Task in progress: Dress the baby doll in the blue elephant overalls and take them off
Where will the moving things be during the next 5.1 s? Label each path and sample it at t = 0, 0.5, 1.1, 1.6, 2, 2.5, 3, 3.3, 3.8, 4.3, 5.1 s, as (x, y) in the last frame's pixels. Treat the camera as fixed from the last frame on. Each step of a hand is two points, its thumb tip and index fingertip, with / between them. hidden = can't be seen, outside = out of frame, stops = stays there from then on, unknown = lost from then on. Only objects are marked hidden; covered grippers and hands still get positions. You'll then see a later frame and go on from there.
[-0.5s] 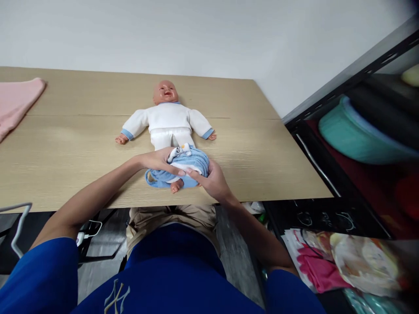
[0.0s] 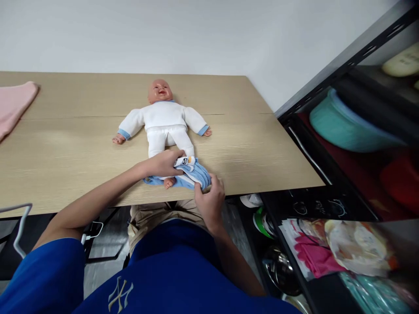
blue elephant overalls: (187, 173) (181, 171) (178, 163) (176, 163) (173, 158) (173, 155) (170, 146) (172, 149) (171, 143) stops
left hand: (182, 172)/(184, 163) (180, 171)/(182, 158) (177, 168)/(180, 156) (173, 174)/(170, 156) (156, 159)/(153, 158) (154, 148)/(149, 147) (158, 137)/(150, 138) (152, 132)/(149, 135) (157, 128)/(153, 131) (146, 128)/(145, 131) (147, 120)/(143, 129)
right hand: (198, 182)/(204, 176) (195, 174)/(197, 170) (191, 168)/(190, 158) (192, 167)/(188, 154) (190, 135)/(193, 146) (187, 136)/(187, 139) (183, 123)/(184, 129) (184, 130)/(187, 134) (183, 123)/(187, 128) (184, 126)/(186, 130) (182, 122)/(186, 128)

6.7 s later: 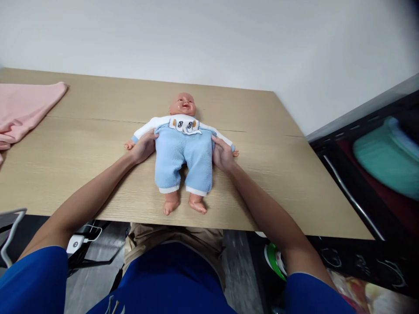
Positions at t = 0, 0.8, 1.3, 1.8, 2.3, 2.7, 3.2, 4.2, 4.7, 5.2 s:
baby doll in white top: (184, 140) (183, 141) (182, 141) (182, 141) (187, 147) (185, 150) (180, 146) stops
left hand: (160, 134)/(159, 136) (156, 123)/(155, 133) (157, 127)/(155, 134) (154, 125)/(154, 132) (154, 128)/(155, 133) (154, 141)/(153, 139) (144, 124)/(145, 131) (160, 116)/(156, 120) (164, 117)/(162, 121) (171, 118)/(169, 120)
right hand: (211, 134)/(206, 135) (197, 136)/(200, 129) (204, 128)/(201, 133) (183, 113)/(185, 111) (151, 134)/(144, 134) (163, 124)/(148, 117) (160, 124)/(163, 127) (171, 118)/(175, 116) (176, 115)/(181, 115) (179, 115)/(185, 116)

